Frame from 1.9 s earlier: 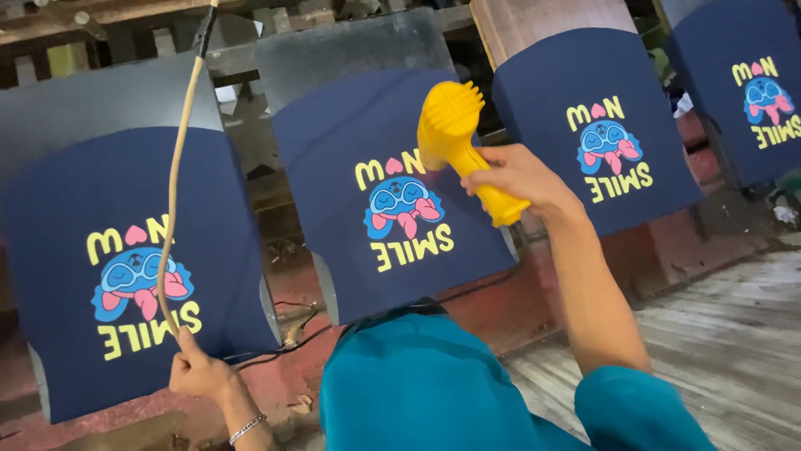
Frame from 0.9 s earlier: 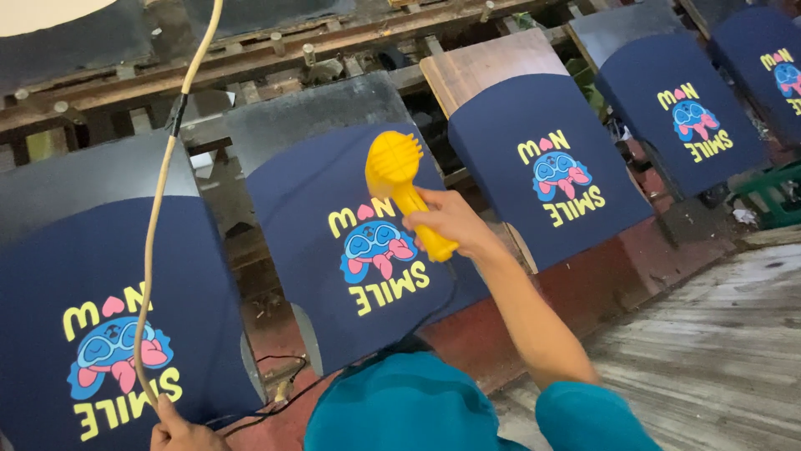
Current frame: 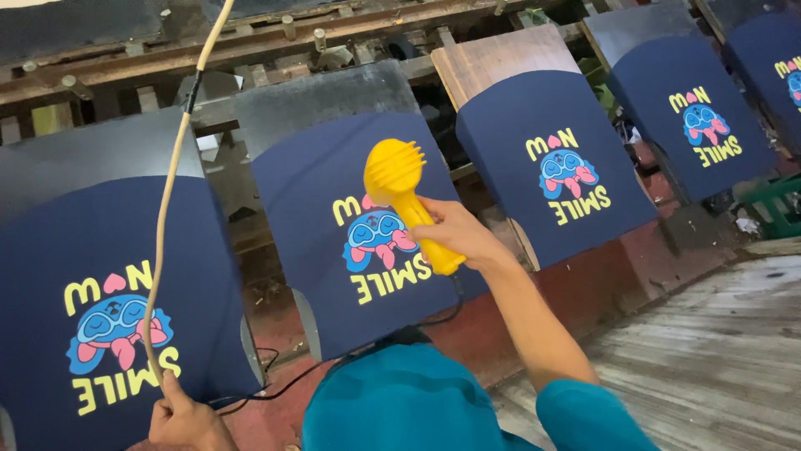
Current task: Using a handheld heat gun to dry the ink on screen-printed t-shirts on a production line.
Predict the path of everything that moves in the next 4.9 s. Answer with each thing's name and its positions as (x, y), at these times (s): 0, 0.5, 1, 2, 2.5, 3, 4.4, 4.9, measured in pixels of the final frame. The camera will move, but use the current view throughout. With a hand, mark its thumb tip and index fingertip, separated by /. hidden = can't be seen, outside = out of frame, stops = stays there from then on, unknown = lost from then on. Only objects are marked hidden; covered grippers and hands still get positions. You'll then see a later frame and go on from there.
yellow heat gun: (403, 198) (403, 249) (392, 253) (405, 267) (372, 249) (395, 246) (390, 233) (381, 209)
beige and black power cord: (163, 207) (157, 209) (172, 245) (167, 248) (158, 259) (162, 258) (165, 209) (173, 219)
left hand: (163, 375)/(190, 416) (160, 376)/(187, 411) (176, 368)/(198, 398) (173, 373)/(196, 409) (172, 374)/(194, 411) stops
right hand: (406, 238)/(398, 218) (414, 283)/(398, 262) (406, 286)/(398, 249) (416, 300)/(406, 268) (388, 288)/(379, 263) (404, 281)/(396, 260) (402, 262)/(395, 253) (390, 244)/(384, 227)

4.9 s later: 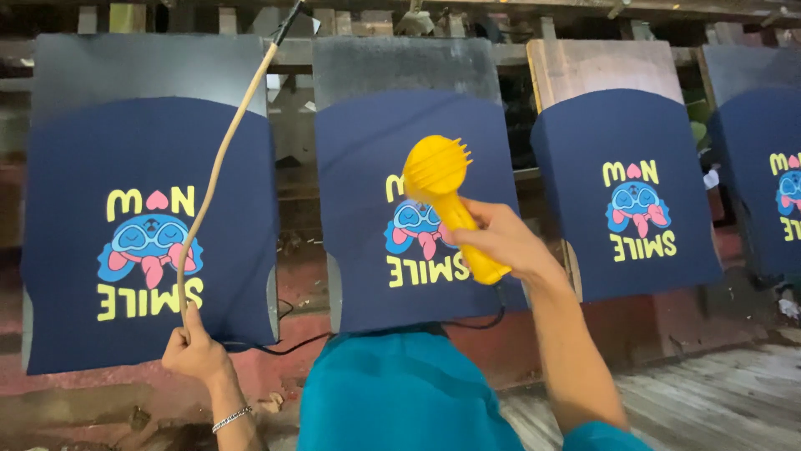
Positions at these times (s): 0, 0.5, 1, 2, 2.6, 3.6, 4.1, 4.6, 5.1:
yellow heat gun: (446, 198) (469, 211) (458, 206) (506, 234) (501, 233) (521, 261) (490, 237) (487, 255) (475, 249)
beige and black power cord: (223, 150) (217, 162) (220, 160) (223, 162) (214, 166) (210, 166) (213, 175) stops
right hand: (448, 239)/(441, 217) (470, 246)/(463, 237) (463, 241)/(455, 229) (507, 275)/(501, 264) (504, 271)/(495, 250) (521, 297)/(515, 284) (491, 279)/(483, 259) (491, 296)/(480, 276) (480, 285)/(468, 261)

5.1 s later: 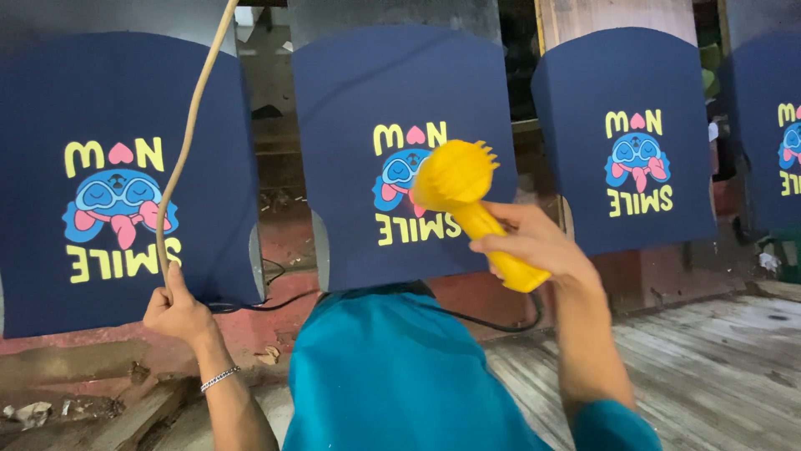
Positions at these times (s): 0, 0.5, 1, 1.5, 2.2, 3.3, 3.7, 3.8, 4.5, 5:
yellow heat gun: (467, 205) (439, 178) (465, 169) (476, 175) (459, 146) (444, 258) (437, 262) (448, 255) (450, 245) (486, 268)
beige and black power cord: (189, 129) (196, 132) (194, 129) (198, 132) (197, 134) (185, 156) (182, 155) (185, 157) (193, 161) (197, 158)
right hand: (471, 244)/(459, 219) (442, 220)/(443, 183) (458, 215)/(460, 180) (471, 214)/(466, 193) (454, 190)/(452, 180) (455, 291)/(439, 262) (450, 298)/(434, 264) (458, 297)/(444, 260) (459, 289)/(447, 255) (486, 305)/(477, 275)

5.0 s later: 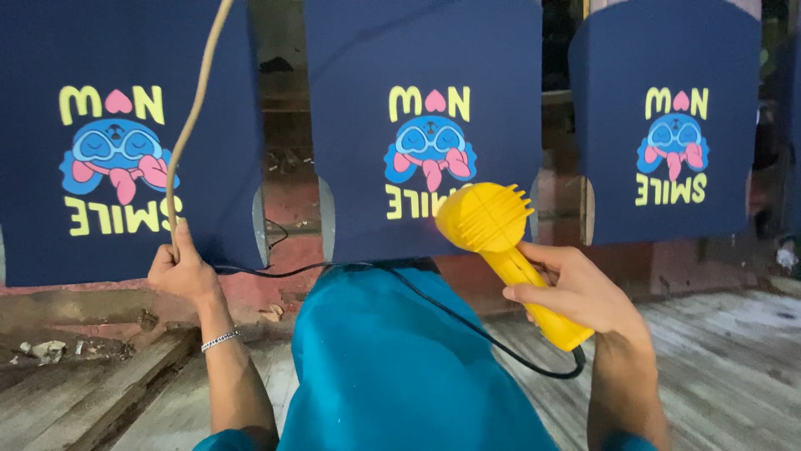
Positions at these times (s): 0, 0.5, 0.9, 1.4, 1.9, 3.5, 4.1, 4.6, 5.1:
yellow heat gun: (499, 251) (501, 217) (533, 217) (538, 232) (540, 232) hidden outside outside outside
beige and black power cord: (196, 110) (193, 105) (189, 99) (188, 101) (178, 18) (7, 59) outside outside outside
left hand: (180, 223)/(192, 260) (176, 221)/(185, 267) (175, 221)/(184, 266) (174, 221)/(183, 267) (162, 218)/(178, 266) outside outside outside unknown
right hand: (497, 290)/(489, 256) (498, 265)/(493, 243) (519, 258)/(518, 243) (532, 277)/(525, 264) (517, 276)/(514, 247) unknown

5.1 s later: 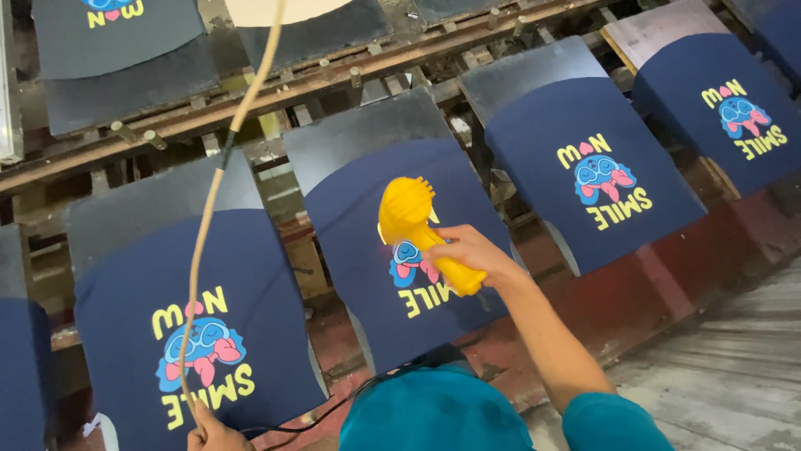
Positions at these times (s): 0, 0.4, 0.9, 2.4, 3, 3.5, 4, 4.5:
yellow heat gun: (418, 228) (408, 224) (415, 219) (403, 220) (391, 201) (400, 206) (398, 201) (418, 208)
beige and black power cord: (204, 207) (220, 212) (217, 213) (243, 217) (243, 216) (236, 216) (238, 236) (233, 262)
right hand: (424, 252)/(422, 253) (415, 248)/(411, 248) (416, 244)/(411, 238) (406, 241)/(409, 242) (393, 226)/(394, 225) (404, 228)/(402, 229) (402, 229)/(406, 230) (418, 233)/(418, 230)

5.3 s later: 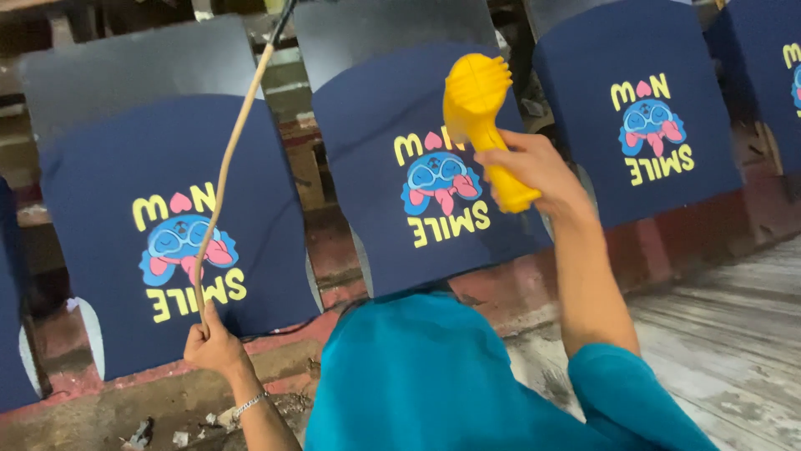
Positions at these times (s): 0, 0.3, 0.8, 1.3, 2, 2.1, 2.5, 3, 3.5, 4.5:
yellow heat gun: (482, 127) (478, 115) (497, 128) (507, 135) (451, 173) (482, 156) (446, 166) (446, 167) (462, 163) (503, 166)
beige and black power cord: (228, 153) (221, 152) (225, 155) (227, 163) (214, 169) (212, 171) (217, 172) (226, 171) (222, 168) (219, 169)
left hand: (206, 306)/(217, 347) (205, 306)/(216, 347) (206, 306)/(216, 347) (209, 306)/(220, 345) (207, 304)/(221, 339) (206, 305)/(219, 338) (208, 304)/(220, 337) (212, 302)/(221, 334) (212, 303)/(222, 336) (221, 301)/(235, 336)
right hand: (475, 157)/(473, 156) (475, 150)/(473, 148) (491, 158)/(488, 157) (507, 159)/(502, 156) (460, 208)/(453, 182) (482, 194)/(477, 172) (450, 199)/(446, 171) (449, 199)/(447, 169) (461, 201)/(460, 173) (498, 196)/(498, 175)

